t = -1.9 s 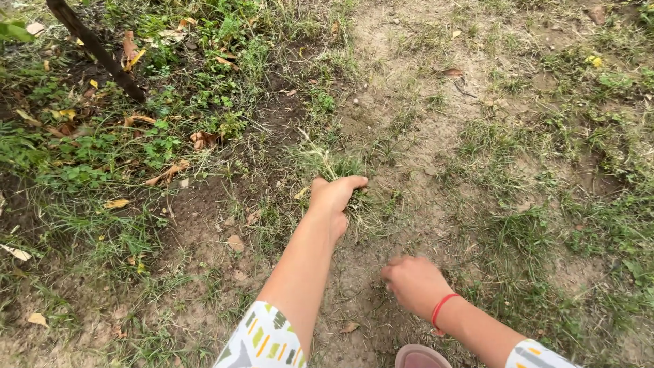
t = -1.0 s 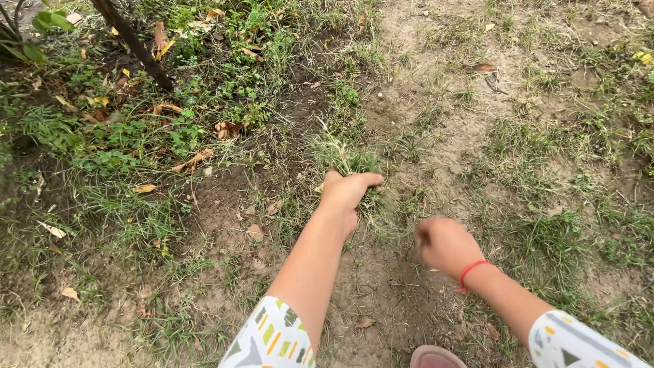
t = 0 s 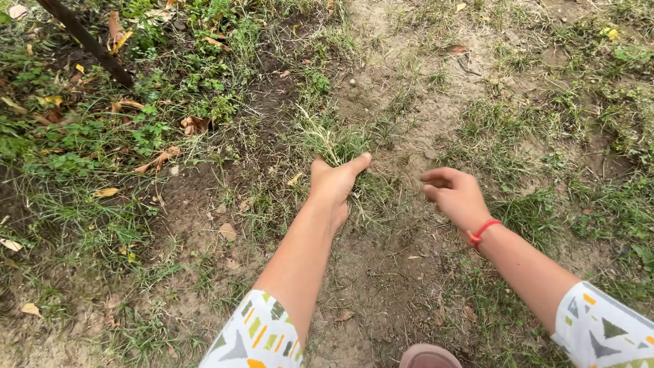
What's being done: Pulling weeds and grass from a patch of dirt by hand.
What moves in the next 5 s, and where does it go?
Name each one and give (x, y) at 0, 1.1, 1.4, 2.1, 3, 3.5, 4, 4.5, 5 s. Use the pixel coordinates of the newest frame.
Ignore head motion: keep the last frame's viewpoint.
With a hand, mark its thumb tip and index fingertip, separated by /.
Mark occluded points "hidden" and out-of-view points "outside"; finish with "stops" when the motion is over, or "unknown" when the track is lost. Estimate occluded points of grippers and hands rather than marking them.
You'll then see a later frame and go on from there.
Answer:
bunch of pulled grass and weeds: (342, 158) (336, 165) (336, 162) (323, 153) (301, 158) (296, 159) (297, 167) (308, 168) (304, 169)
left hand: (370, 157)/(337, 156) (368, 177)/(324, 170) (370, 171)/(323, 167) (351, 160)/(325, 155) (328, 164)/(307, 160) (325, 167)/(297, 164) (322, 174)/(298, 170) (338, 175)/(300, 166) (327, 181)/(297, 170)
right hand: (426, 190)/(420, 177) (390, 194)/(388, 194) (382, 176)/(375, 168) (375, 204)/(368, 193) (347, 266)/(333, 262) (337, 278)/(330, 274) (348, 273)/(341, 270) (334, 180)/(330, 176) (333, 184)/(333, 159)

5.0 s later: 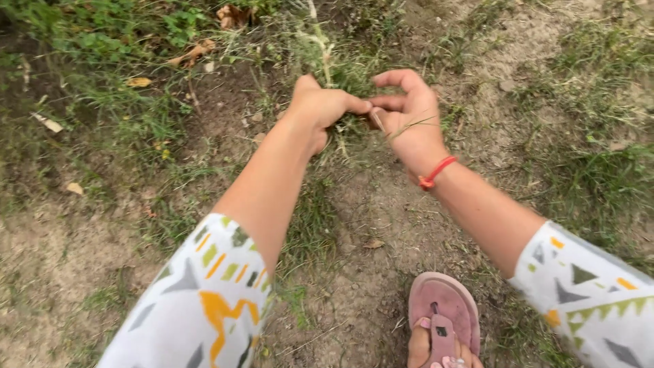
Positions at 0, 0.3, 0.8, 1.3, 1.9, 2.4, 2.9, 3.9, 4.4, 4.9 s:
bunch of pulled grass and weeds: (339, 88) (326, 86) (319, 91) (340, 116) (349, 131) (363, 131) (363, 125) (337, 122) (327, 129) (395, 129)
left hand: (365, 105)/(331, 88) (355, 98)/(319, 86) (349, 101)/(315, 91) (359, 133)/(334, 115) (370, 157)/(345, 135) (384, 163)/(363, 137) (398, 129)/(355, 123) (371, 133)/(350, 122) (355, 138)/(332, 126) (427, 131)/(391, 131)
right hand: (372, 110)/(377, 78) (367, 116)/(373, 94) (373, 138)/(371, 130) (377, 164)/(370, 157) (406, 165)/(405, 164) (411, 165)/(411, 166) (395, 134)/(390, 121) (322, 219)/(331, 201) (337, 216)/(332, 214) (427, 144)/(424, 126)

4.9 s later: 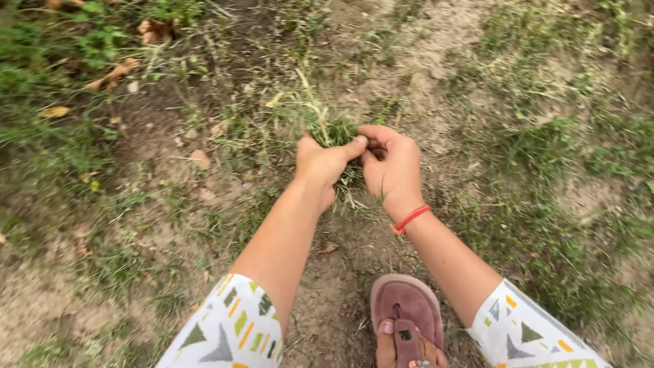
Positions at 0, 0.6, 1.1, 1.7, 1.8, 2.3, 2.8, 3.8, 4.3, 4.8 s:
bunch of pulled grass and weeds: (334, 138) (359, 154) (342, 162) (318, 170) (321, 169) (323, 169) (329, 172) (319, 158) (302, 149) (297, 154)
left hand: (363, 138)/(332, 138) (381, 168)/(345, 156) (363, 183)/(342, 159) (337, 188)/(312, 170) (341, 189)/(320, 170) (343, 189)/(318, 170) (350, 191)/(329, 175) (343, 172)/(300, 158) (321, 138)/(294, 149) (322, 159)/(311, 157)
right hand: (366, 149)/(361, 131) (403, 165)/(399, 152) (382, 215)/(383, 210) (371, 215)/(370, 207) (370, 214)/(368, 210) (378, 212)/(371, 212) (377, 208)/(367, 204) (373, 181)/(373, 179) (359, 153)/(345, 147) (357, 204)/(352, 195)

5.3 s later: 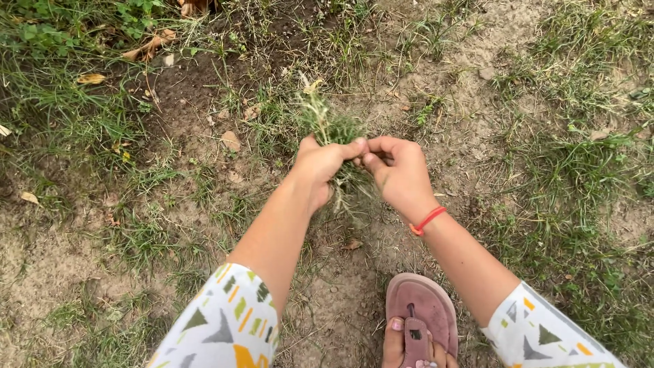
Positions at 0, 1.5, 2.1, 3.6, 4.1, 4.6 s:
bunch of pulled grass and weeds: (335, 139) (348, 130) (340, 135) (344, 132) (342, 140) (346, 140)
left hand: (361, 141)/(340, 140) (376, 135)/(347, 135) (369, 144)/(339, 137) (364, 140)/(345, 136) (363, 155)/(337, 141) (380, 145)/(345, 139)
right hand: (367, 155)/(360, 151) (392, 160)/(383, 147) (404, 233)/(397, 219) (384, 159)/(386, 140) (367, 252)/(372, 235) (379, 143)/(375, 136)

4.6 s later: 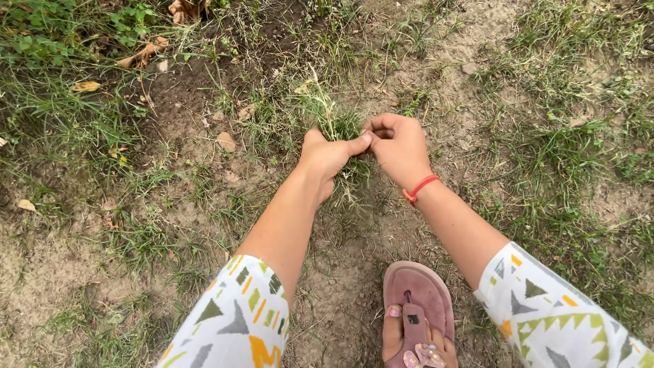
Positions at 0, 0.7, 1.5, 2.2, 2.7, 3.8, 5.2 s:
bunch of pulled grass and weeds: (336, 135) (321, 126) (331, 124) (316, 127) (307, 135) (310, 136) (329, 122)
left hand: (369, 138)/(335, 135) (346, 142)/(325, 125) (364, 119)/(325, 124) (346, 132)/(312, 133) (338, 140)/(313, 128) (339, 145)/(300, 132) (361, 122)/(323, 126)
right hand: (368, 137)/(364, 130) (343, 229)/(326, 212) (366, 118)/(372, 111) (383, 115)/(376, 102) (355, 138)/(352, 127) (372, 140)/(373, 139) (362, 131)/(359, 113)

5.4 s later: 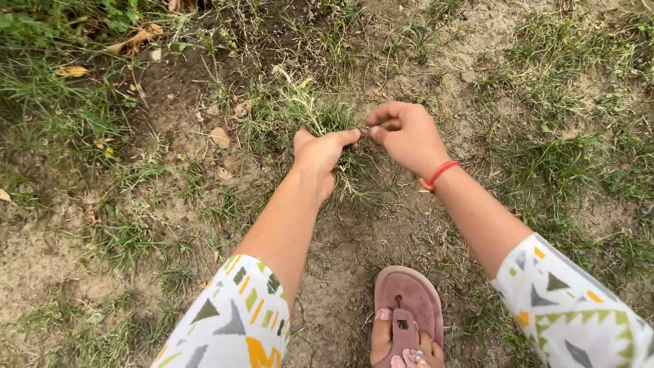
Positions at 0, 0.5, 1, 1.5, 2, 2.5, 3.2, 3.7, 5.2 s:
bunch of pulled grass and weeds: (326, 125) (319, 130) (339, 127) (326, 106) (319, 108) (338, 106) (336, 108) (318, 125) (317, 133)
left hand: (358, 133)/(316, 133) (350, 142)/(300, 131) (367, 140)/(343, 132) (351, 120)/(299, 101) (339, 124)/(322, 108) (358, 123)/(335, 107) (354, 137)/(329, 107) (334, 154)/(317, 129) (341, 153)/(322, 127)
right hand: (373, 134)/(365, 121) (397, 145)/(389, 140) (401, 146)/(404, 136) (399, 132)/(390, 133) (367, 146)/(363, 143) (380, 144)/(371, 142) (345, 203)/(373, 195) (356, 182)/(351, 169) (350, 156)/(347, 135)

